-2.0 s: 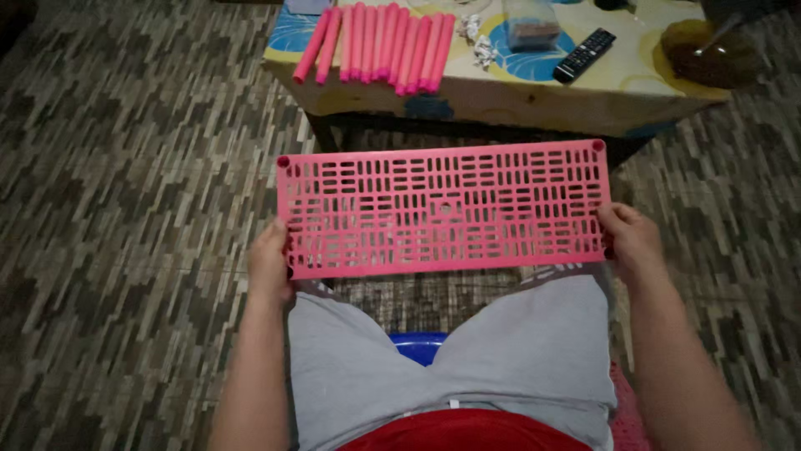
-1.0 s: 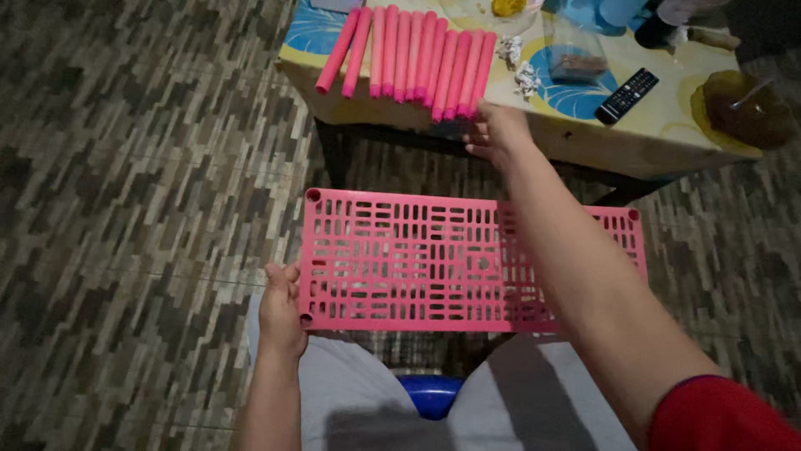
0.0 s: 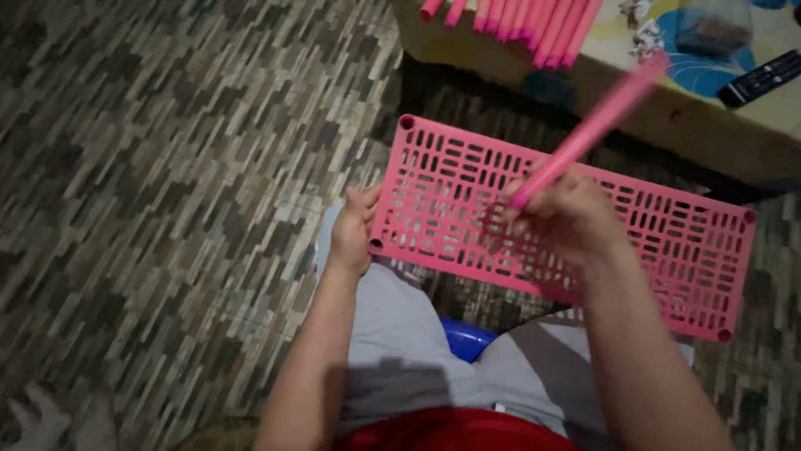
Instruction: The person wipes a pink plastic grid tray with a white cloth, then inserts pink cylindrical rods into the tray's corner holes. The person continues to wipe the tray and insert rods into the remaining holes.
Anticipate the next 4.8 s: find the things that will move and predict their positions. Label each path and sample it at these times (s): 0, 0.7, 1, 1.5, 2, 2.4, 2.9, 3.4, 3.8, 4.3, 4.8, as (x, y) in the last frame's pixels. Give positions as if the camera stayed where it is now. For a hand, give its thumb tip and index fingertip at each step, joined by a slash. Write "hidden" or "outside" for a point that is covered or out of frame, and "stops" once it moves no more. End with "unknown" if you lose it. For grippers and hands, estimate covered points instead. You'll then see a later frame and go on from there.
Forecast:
pink plastic grid tray: (563, 228) (545, 227) (542, 226) (542, 228) (542, 230) (542, 229) (538, 234) (545, 235) (547, 236) (560, 237) (570, 245)
pink cylindrical rod: (588, 132) (468, 182) (441, 187) (400, 191) (400, 204) (417, 199) (411, 204) (418, 215) (422, 215) (414, 252) (402, 278)
left hand: (347, 188)/(392, 180) (384, 190)/(403, 186) (381, 186)/(400, 186) (382, 189)/(397, 197) (392, 196)/(404, 181) (388, 191)/(406, 187) (389, 195)/(405, 187) (393, 199)/(408, 190) (393, 197)/(410, 186) (402, 214)/(409, 199) (400, 222)/(414, 209)
right hand: (535, 203)/(524, 183) (408, 218)/(410, 213) (390, 229)/(395, 208) (380, 241)/(379, 223) (382, 227)/(378, 195) (406, 158)/(414, 182) (389, 178)/(410, 195) (403, 171)/(409, 196) (399, 194)/(423, 210) (371, 259)/(385, 246) (573, 303)/(543, 288)

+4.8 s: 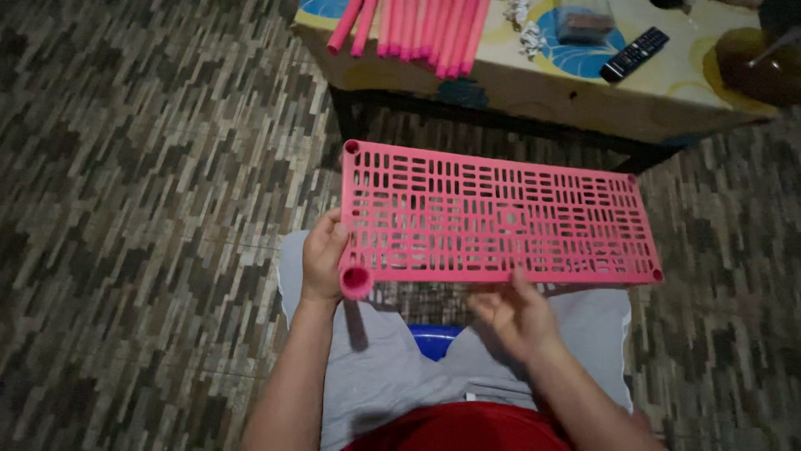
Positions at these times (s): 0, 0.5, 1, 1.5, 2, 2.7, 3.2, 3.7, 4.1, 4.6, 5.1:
pink plastic grid tray: (501, 217) (576, 175) (519, 199) (463, 220) (450, 215) (464, 213) (483, 225) (532, 234) (516, 250) (510, 252) (505, 251)
pink cylindrical rod: (354, 278) (413, 370) (389, 344) (390, 309) (396, 320) (384, 331) (418, 331) (410, 338) (411, 332) (415, 329) (420, 315)
pink cylindrical rod: (477, 31) (477, 31) (477, 31) (477, 31) (477, 31) (494, 27) (462, 142) (453, 117) (419, 168) (416, 145) (391, 164)
left hand: (342, 227)/(355, 213) (330, 239)/(345, 216) (371, 235)/(365, 199) (357, 235)/(351, 201) (357, 233)/(352, 196) (354, 233)/(358, 202) (376, 245)/(373, 204) (392, 251)/(391, 209) (393, 245)/(395, 206) (393, 243)/(395, 204) (393, 242)/(394, 212)
right hand: (518, 269)/(491, 262) (601, 226)/(599, 195) (546, 241)/(536, 222) (518, 220)/(515, 244) (485, 61)/(478, 78) (485, 67)/(483, 67) (427, 187)/(423, 180) (421, 153)/(422, 145) (395, 154)/(406, 147) (406, 107)/(411, 136) (363, 142)/(379, 159)

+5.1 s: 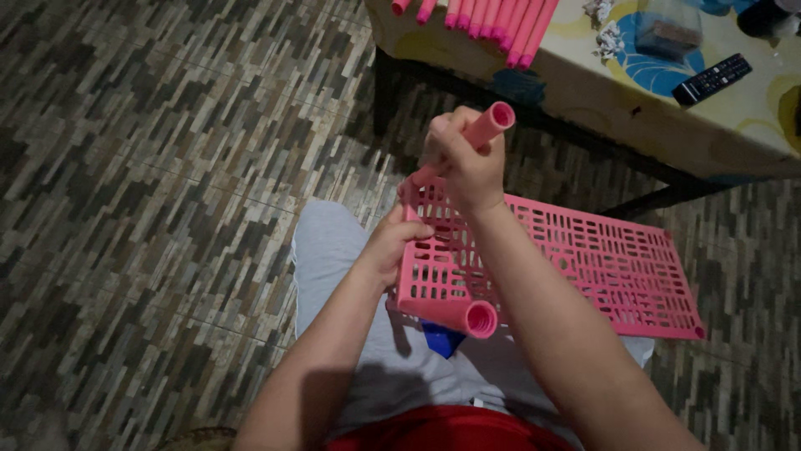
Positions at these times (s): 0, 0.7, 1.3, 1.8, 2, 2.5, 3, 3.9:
pink cylindrical rod: (444, 312) (445, 323) (445, 297) (439, 305) (439, 303) (434, 311) (430, 322) (401, 318)
pink cylindrical rod: (457, 149) (458, 152) (456, 141) (462, 142) (463, 142) (459, 146) (455, 148) (428, 150)
pink cylindrical rod: (541, 26) (541, 26) (541, 26) (541, 26) (541, 26) (541, 26) (547, 32) (717, 120)
left hand: (430, 231)/(435, 200) (423, 241)/(433, 177) (427, 229)/(436, 197) (430, 228)/(441, 197) (430, 230)/(440, 196) (431, 229)/(438, 199) (430, 227)/(438, 196) (415, 233)/(425, 203)
right hand: (436, 120)/(448, 141) (467, 96)/(469, 130) (434, 165)/(440, 132) (443, 164)/(447, 138) (445, 167)/(448, 137) (543, 90)/(540, 95) (534, 57)/(525, 67) (619, 179)/(629, 182)

